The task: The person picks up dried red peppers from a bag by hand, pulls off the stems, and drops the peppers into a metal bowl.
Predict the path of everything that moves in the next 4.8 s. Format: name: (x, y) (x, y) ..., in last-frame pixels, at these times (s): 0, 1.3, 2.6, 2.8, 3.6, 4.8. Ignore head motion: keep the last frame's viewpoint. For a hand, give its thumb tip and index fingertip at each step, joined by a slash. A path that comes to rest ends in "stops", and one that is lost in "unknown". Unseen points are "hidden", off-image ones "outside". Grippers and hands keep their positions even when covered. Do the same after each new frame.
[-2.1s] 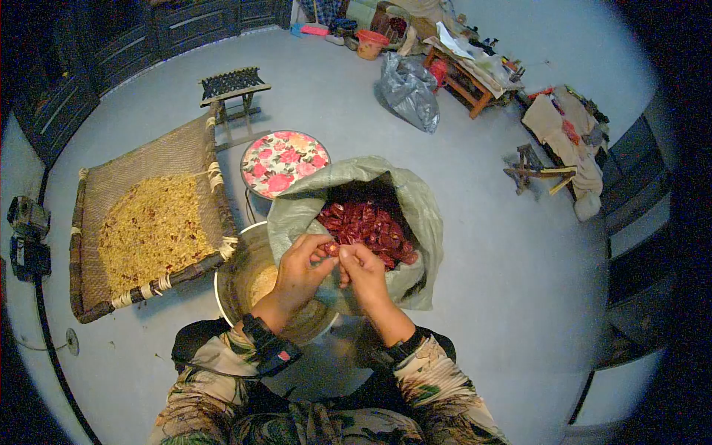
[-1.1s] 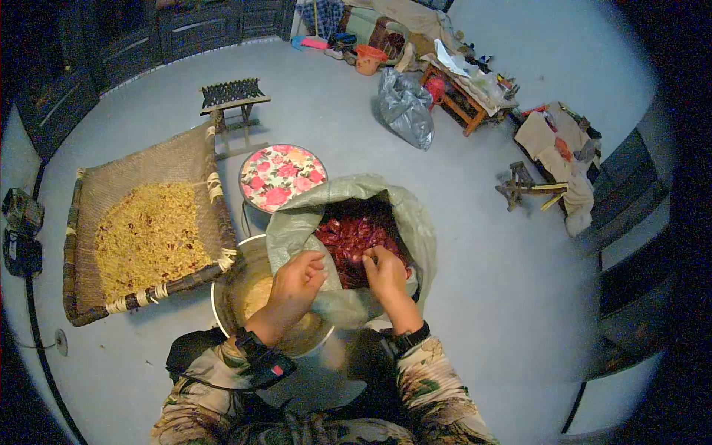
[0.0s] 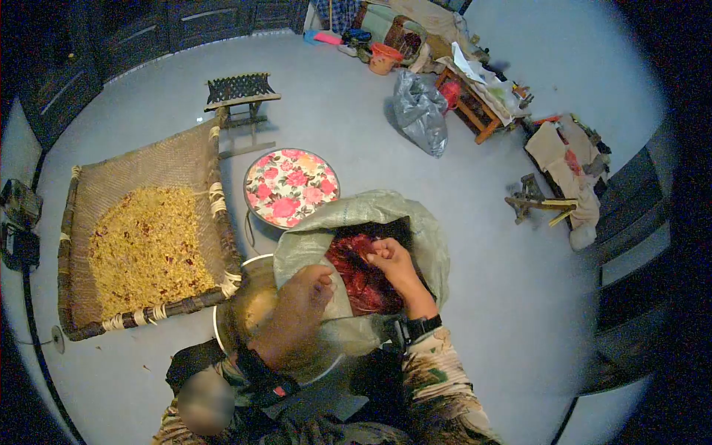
left hand: (331, 290)/(328, 273) (337, 290)/(333, 266) (336, 296)/(335, 276) (336, 298)/(334, 280) (334, 302)/(332, 284) (346, 331)/(344, 314)
right hand: (369, 256)/(372, 250) (372, 265)/(377, 254) (370, 244)/(366, 235) (365, 262)/(361, 256) (373, 255)/(373, 244) (393, 291)/(382, 286)

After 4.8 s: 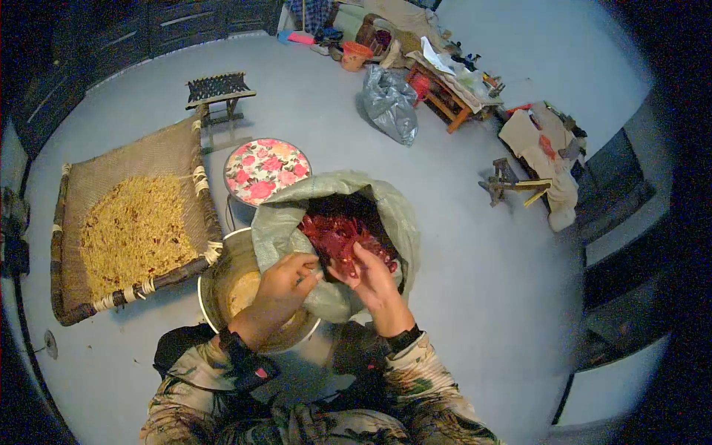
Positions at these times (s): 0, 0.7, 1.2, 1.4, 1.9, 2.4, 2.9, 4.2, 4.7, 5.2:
handful of dried red peppers: (343, 255) (336, 258) (338, 254) (352, 241) hidden hidden hidden hidden hidden hidden
dried red pepper: hidden hidden (313, 244) (315, 252) (312, 256) (318, 260) (318, 258) (313, 254) (311, 261) (317, 259)
left hand: (316, 277)/(314, 262) (314, 257)/(307, 243) (315, 258)/(311, 238) (310, 259)/(312, 243) (307, 262)/(311, 249) (319, 270)/(316, 256) (310, 264)/(306, 253) (311, 267)/(307, 247) (307, 264)/(305, 252) (313, 268)/(307, 245)
right hand: (359, 245)/(349, 241) (352, 244)/(340, 240) (341, 249)/(336, 251) (352, 240)/(354, 246) (324, 258)/(320, 252) (324, 269)/(324, 255) (317, 270)/(321, 256) (313, 272)/(316, 258) (314, 274)/(314, 261) (325, 260)/(322, 251)

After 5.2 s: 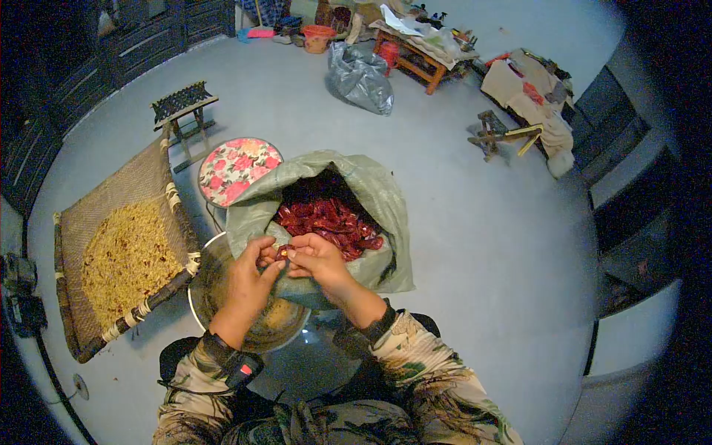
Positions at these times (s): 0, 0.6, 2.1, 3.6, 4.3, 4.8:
dried red pepper: (284, 254) (283, 250) (269, 253) (273, 251) (276, 255) (290, 257)
right hand: (290, 253)/(289, 244) (285, 256)/(283, 247) (271, 279)/(270, 251) (275, 271)/(269, 269) (276, 276)/(271, 270) (284, 267)/(280, 249)

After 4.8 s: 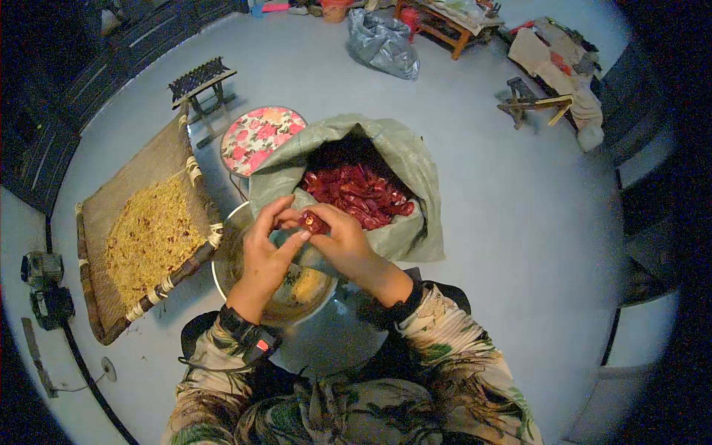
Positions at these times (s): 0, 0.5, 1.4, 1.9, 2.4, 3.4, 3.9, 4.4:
dried red pepper: (314, 224) (304, 217) (299, 213) (306, 215) (304, 230) (303, 228) (302, 226) (297, 224)
left hand: (306, 234)/(291, 198) (303, 230)/(284, 196) (298, 227)/(284, 196) (297, 230)/(295, 205) (294, 230)/(285, 202) (292, 228)/(282, 200) (296, 230)/(283, 201) (291, 227)/(279, 200)
right hand: (308, 234)/(303, 215) (311, 231)/(308, 199) (311, 221)/(312, 219) (310, 230)/(313, 225) (312, 230)/(315, 225) (312, 227)/(315, 221) (311, 227)/(314, 223) (371, 201)/(382, 147)

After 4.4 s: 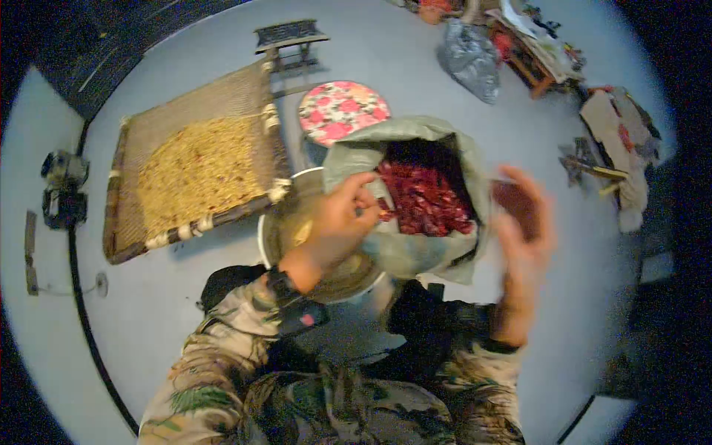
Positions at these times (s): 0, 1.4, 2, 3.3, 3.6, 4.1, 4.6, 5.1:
dried red pepper: (384, 209) (397, 227) (406, 212) (406, 150) (411, 143) (410, 144) (409, 147) (415, 152)
left hand: (377, 210)/(374, 179) (386, 221)/(385, 195) (393, 210)/(394, 187) (399, 148)/(397, 150) (402, 140)/(401, 141) (406, 150)/(394, 134) (404, 152)/(394, 138) (407, 156)/(400, 141)
right hand: (490, 215)/(514, 172) (608, 312)/(635, 274) (443, 312)/(444, 309) (428, 299)/(430, 297) (428, 298)/(430, 296) (430, 302)/(432, 300) (435, 303)/(438, 301) (436, 310)/(438, 308)

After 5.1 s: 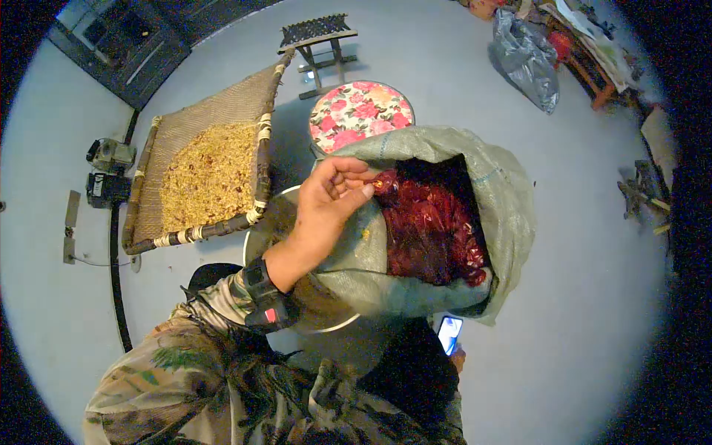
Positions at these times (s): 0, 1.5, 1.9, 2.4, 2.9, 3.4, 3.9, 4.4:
dried red pepper: (384, 184) (357, 244) (376, 291) (365, 276) (334, 239) (260, 236) (304, 239) (285, 239)
left hand: (370, 190)/(363, 168) (343, 248)/(340, 208) (357, 287)/(359, 249) (345, 265)/(343, 215) (317, 244)/(316, 196) (224, 225)/(241, 183) (278, 241)/(287, 203) (263, 222)/(262, 183)
right hand: (442, 347)/(446, 345) (368, 258)/(377, 244) (388, 297)/(393, 283) (373, 290)/(377, 276) (341, 244)/(349, 230) (276, 225)/(289, 214) (322, 241)/(334, 228) (292, 245)/(309, 251)

